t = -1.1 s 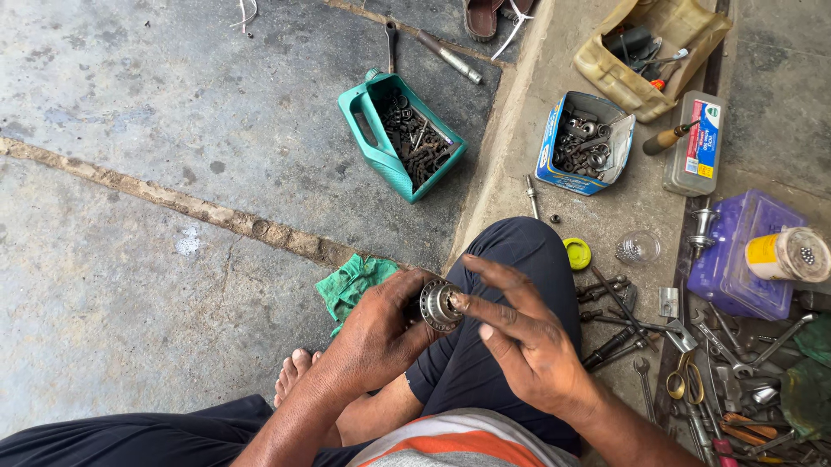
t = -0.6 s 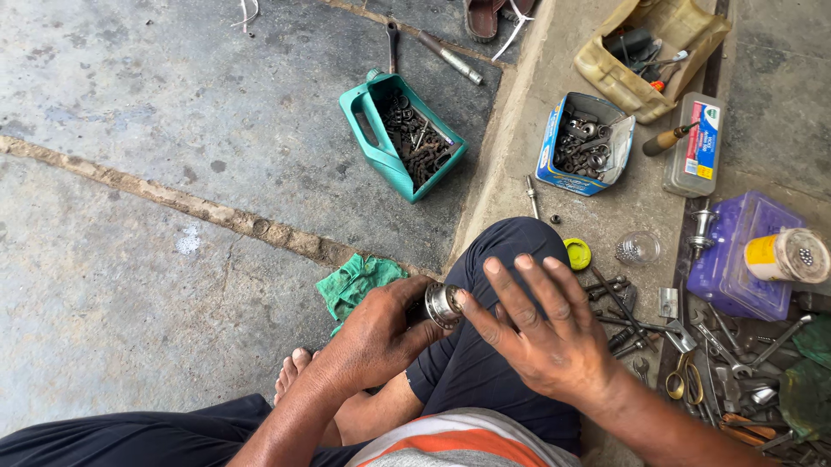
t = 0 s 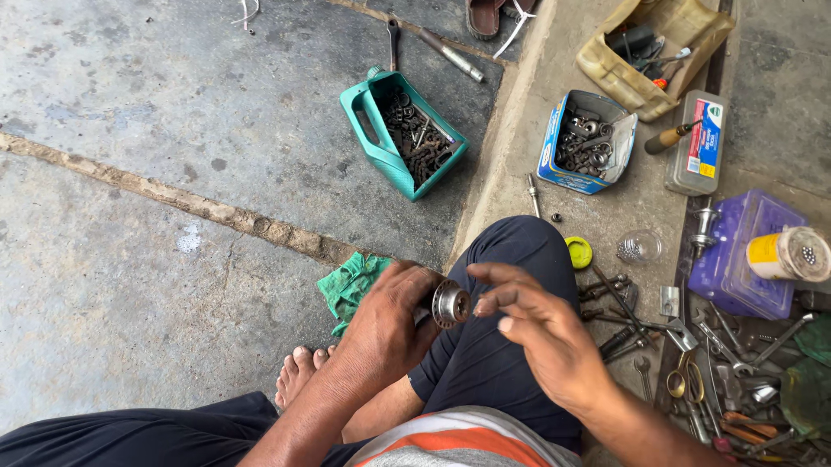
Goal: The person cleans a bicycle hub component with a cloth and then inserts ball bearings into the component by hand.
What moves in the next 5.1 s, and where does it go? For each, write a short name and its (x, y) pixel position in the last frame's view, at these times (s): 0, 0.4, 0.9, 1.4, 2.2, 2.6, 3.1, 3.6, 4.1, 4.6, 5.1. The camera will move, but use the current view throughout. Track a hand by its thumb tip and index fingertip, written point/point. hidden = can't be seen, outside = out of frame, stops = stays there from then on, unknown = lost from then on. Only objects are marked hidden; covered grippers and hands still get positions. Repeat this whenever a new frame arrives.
left hand: (445, 322)/(442, 290) (445, 315)/(447, 293) (453, 318)/(445, 285) (456, 321)/(447, 285) (457, 324)/(438, 294) (450, 329)/(442, 292) (448, 317)/(428, 277) (454, 328)/(445, 283) (433, 310)/(434, 267) (447, 318)/(432, 281) (438, 322)/(438, 277)
right hand: (505, 328)/(483, 318) (503, 317)/(483, 314) (496, 314)/(477, 276) (547, 321)/(471, 302) (504, 371)/(462, 301) (507, 344)/(463, 300) (546, 331)/(470, 296) (522, 350)/(467, 309) (550, 307)/(468, 319) (491, 380)/(452, 297) (514, 335)/(459, 299)

